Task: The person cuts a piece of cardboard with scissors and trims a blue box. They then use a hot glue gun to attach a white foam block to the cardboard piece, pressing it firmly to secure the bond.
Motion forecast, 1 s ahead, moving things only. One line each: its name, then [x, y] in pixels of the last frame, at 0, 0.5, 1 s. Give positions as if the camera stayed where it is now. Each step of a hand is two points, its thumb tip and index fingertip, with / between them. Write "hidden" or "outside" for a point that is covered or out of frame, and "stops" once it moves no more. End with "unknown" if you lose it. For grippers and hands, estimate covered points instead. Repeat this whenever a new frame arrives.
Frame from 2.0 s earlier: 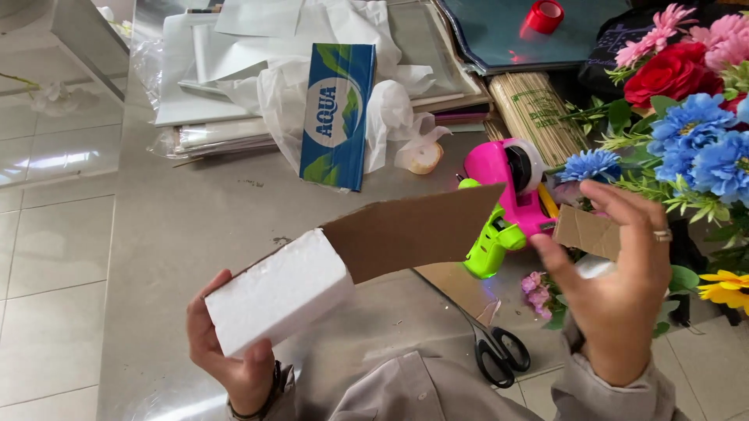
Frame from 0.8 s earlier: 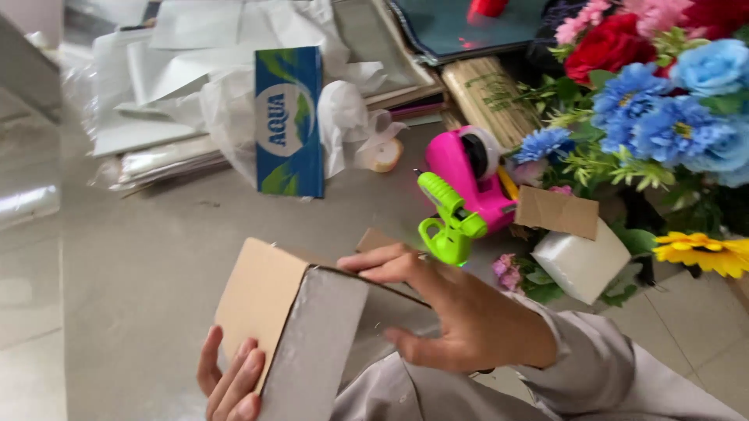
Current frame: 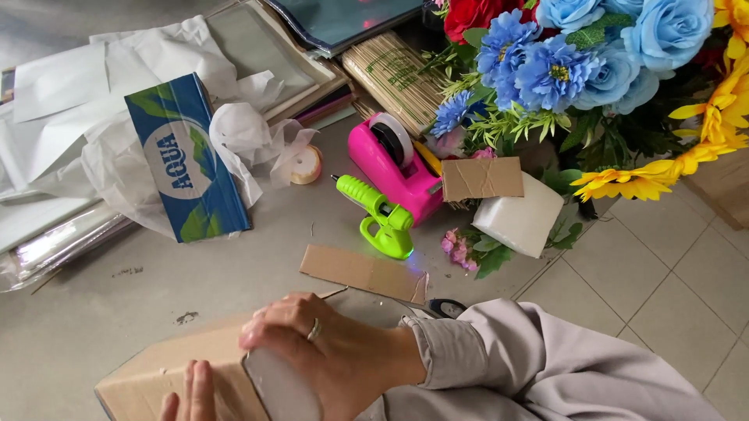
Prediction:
folded cardboard with white foam block: [217, 372] [240, 349] [231, 353]
left hand: [251, 371]/[208, 347] [251, 386]/[254, 367] [315, 409]/[303, 402]
right hand: outside/[248, 338] outside/[261, 380] [339, 420]/[285, 307]

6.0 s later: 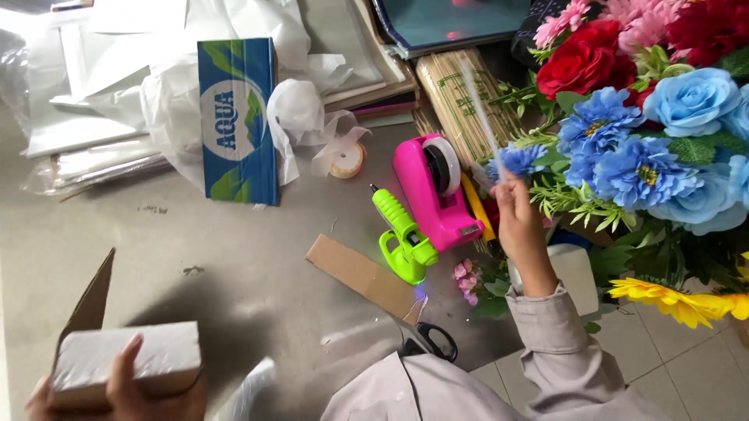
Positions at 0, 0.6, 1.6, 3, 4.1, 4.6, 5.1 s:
folded cardboard with white foam block: [111, 345] [180, 368] stops
green hot glue gun: [403, 236] [403, 236] [402, 233] [139, 278] [193, 272] [383, 272] [412, 289]
long translucent glue stick: [485, 123] [463, 289] [489, 328] [349, 239] [373, 262] [522, 347] [558, 324]
long brown cardboard strip: [365, 278] [365, 278] [365, 278] [392, 247] [472, 136] [493, 192] [493, 192]
left hand: [197, 354]/[128, 344] [379, 302]/[367, 277] [425, 266]/[408, 240] [209, 263]/[160, 291] [258, 270]/[218, 282] [418, 328]/[389, 292] [285, 341]/[236, 338]
right hand: [501, 190]/[496, 183] [470, 331]/[439, 300] [460, 319]/[461, 301] [409, 284]/[417, 257] [446, 199]/[455, 170] [378, 328]/[362, 276] [404, 325]/[399, 306]

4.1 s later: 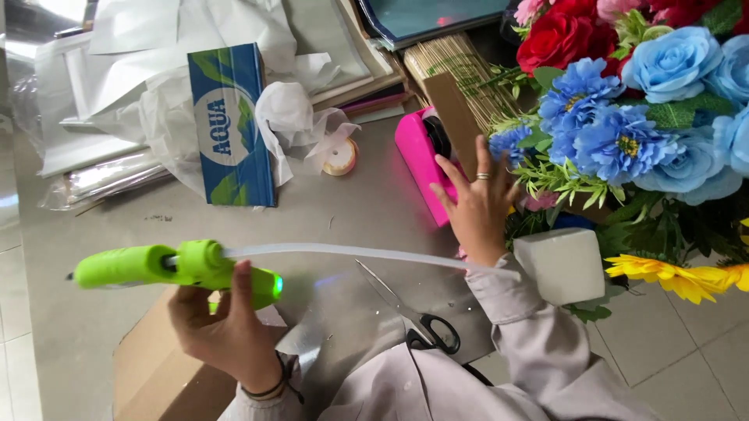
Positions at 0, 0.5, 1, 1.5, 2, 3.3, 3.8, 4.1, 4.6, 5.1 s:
folded cardboard with white foam block: [176, 363] [176, 363] [176, 363] [79, 327] [258, 335] [265, 345] [265, 345] [265, 345] [300, 332] [273, 356]
green hot glue gun: [181, 269] [355, 267] [393, 283] [416, 277] [497, 373] hidden hidden hidden [412, 296] [385, 325]
long translucent glue stick: [357, 251] [500, 325] [545, 302] [531, 317] hidden hidden hidden hidden [529, 295] [512, 321]
long brown cardboard strip: [454, 120] [471, 173] stops
left hand: [243, 265]/[206, 278] [394, 311]/[368, 279] [282, 333]/[231, 332] [184, 390]/[28, 417] [207, 420]/[180, 336] [452, 324]/[484, 305] [419, 320]/[427, 326] [425, 311]/[423, 315] [243, 313]/[214, 310] [239, 356]/[209, 293]
right hand: [434, 186]/[440, 156] [361, 315]/[346, 266] [394, 312]/[390, 294] [419, 313]/[400, 262] [490, 400]/[471, 364] unknown

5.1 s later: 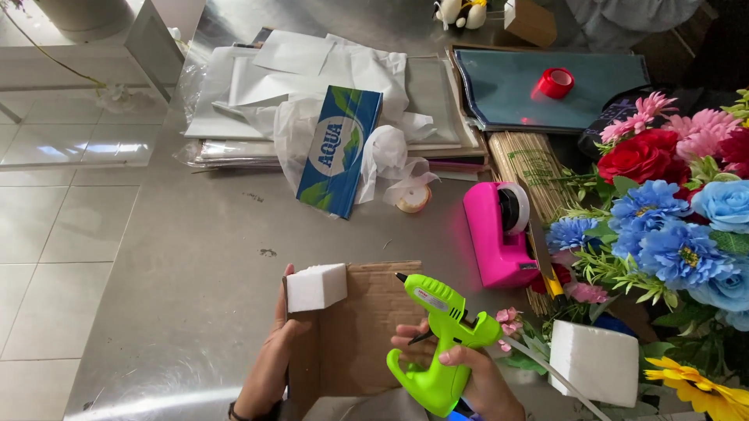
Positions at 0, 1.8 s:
folded cardboard with white foam block: [349, 327] [364, 328]
left hand: [304, 325]/[293, 266] [336, 414]/[338, 265]

